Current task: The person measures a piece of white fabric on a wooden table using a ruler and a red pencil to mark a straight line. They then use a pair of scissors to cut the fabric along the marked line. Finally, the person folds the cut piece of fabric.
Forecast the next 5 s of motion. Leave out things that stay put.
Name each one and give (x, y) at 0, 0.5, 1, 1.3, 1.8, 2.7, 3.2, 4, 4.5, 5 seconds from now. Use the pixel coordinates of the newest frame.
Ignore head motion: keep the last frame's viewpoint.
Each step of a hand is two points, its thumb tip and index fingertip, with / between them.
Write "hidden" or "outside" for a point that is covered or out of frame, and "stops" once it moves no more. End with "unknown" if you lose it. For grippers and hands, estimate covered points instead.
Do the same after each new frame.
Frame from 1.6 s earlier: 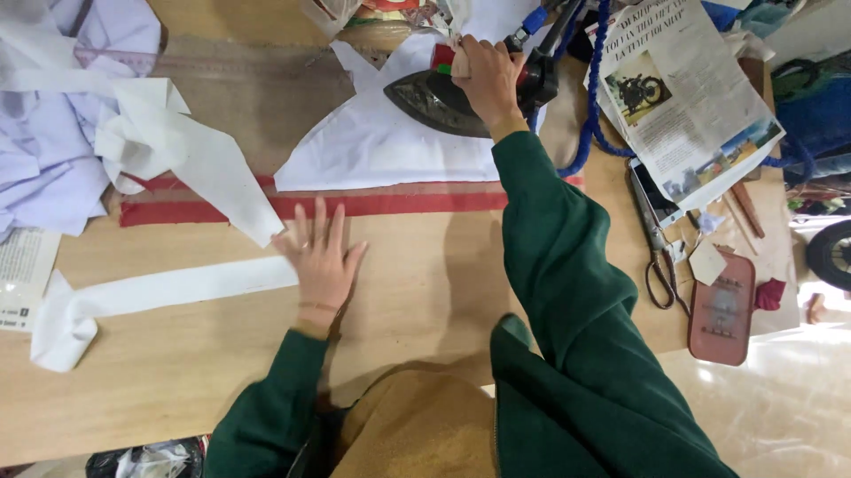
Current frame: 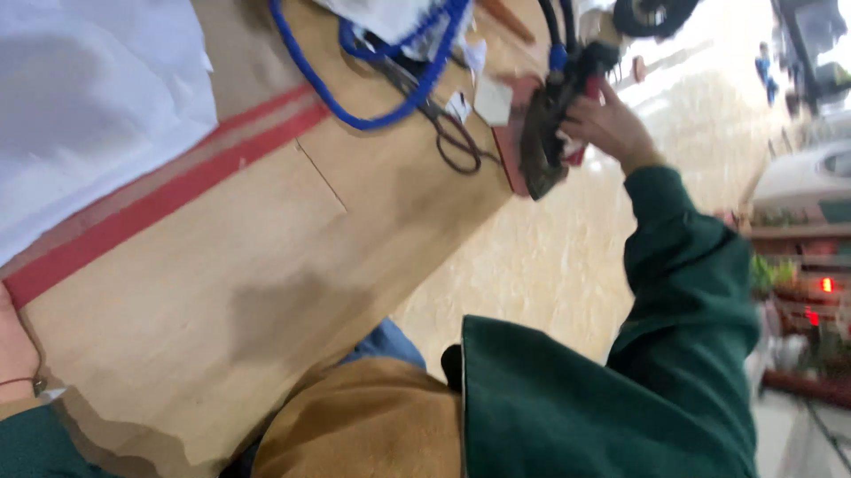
dark steam iron with red handle: (558, 122) (556, 105) (538, 116) stops
large white fabric garment piece: (86, 113) (86, 113) (86, 113) (52, 105) (132, 93) (212, 136) (84, 231) (216, 274) stops
right hand: (585, 116)/(564, 126) (578, 97)/(572, 94) (464, 90)/(454, 73) (203, 125)/(195, 112) (307, 118)/(293, 111) (227, 54)/(218, 76) (270, 203)/(269, 189) (182, 388)/(149, 341) (202, 415)/(173, 349) (218, 362)/(208, 309)

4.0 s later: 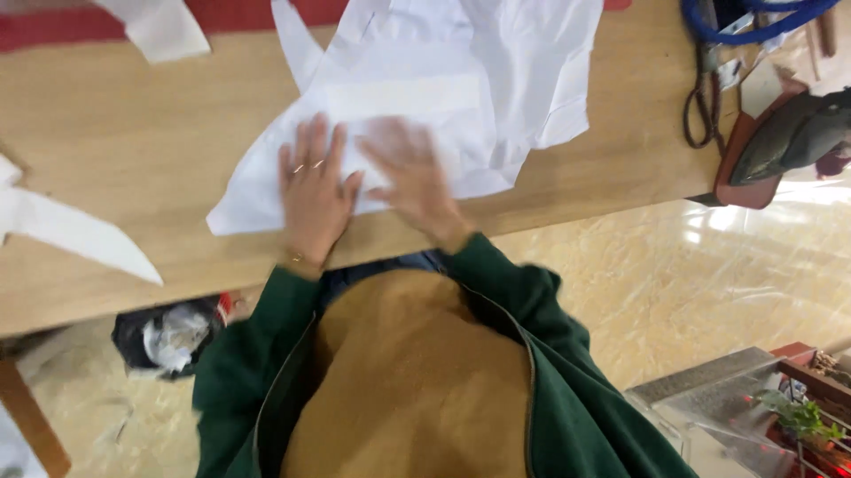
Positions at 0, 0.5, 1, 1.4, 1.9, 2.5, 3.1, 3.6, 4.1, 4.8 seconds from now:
large white fabric garment piece: (425, 113) (421, 112) (418, 109) (418, 98) (450, 71) (459, 120) (460, 150) (555, 85) (475, 90) (381, 96)
left hand: (351, 170)/(335, 127) (352, 159)/(337, 118) (316, 159)/(270, 123) (288, 157)/(251, 139) (311, 164)/(299, 166) (358, 222)/(350, 225) (360, 234)/(361, 236) (436, 167)/(451, 150) (374, 87)/(381, 54) (373, 177)/(363, 148)
right hand: (368, 187)/(376, 131) (359, 221)/(371, 153) (403, 185)/(426, 134) (519, 117)/(557, 81) (314, 163)/(299, 141) (453, 214)/(453, 210) (473, 243)/(472, 239) (784, 17)/(780, 72) outside/(611, 11) (492, 162)/(498, 144)

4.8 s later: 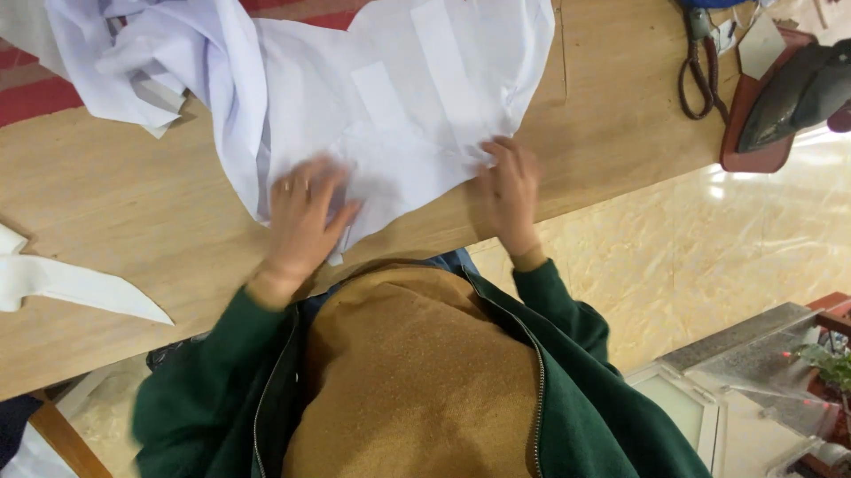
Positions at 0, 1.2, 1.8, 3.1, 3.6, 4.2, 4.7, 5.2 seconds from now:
large white fabric garment piece: (359, 113) (352, 124) (329, 121) (342, 141) (327, 141) (325, 166) (308, 162) (312, 175)
left hand: (359, 199)/(345, 171) (432, 119)/(445, 91) (384, 70)/(368, 24) (426, 138)/(414, 80) (417, 145)/(402, 99) (383, 175)/(404, 123) (287, 157)/(264, 101) (340, 220)/(320, 181)
right hand: (480, 166)/(483, 147) (489, 111)/(485, 110) (405, 197)/(400, 164) (475, 237)/(493, 192) (420, 220)/(434, 171) (400, 165)/(403, 110) (394, 139)/(401, 76) (399, 139)/(405, 78)

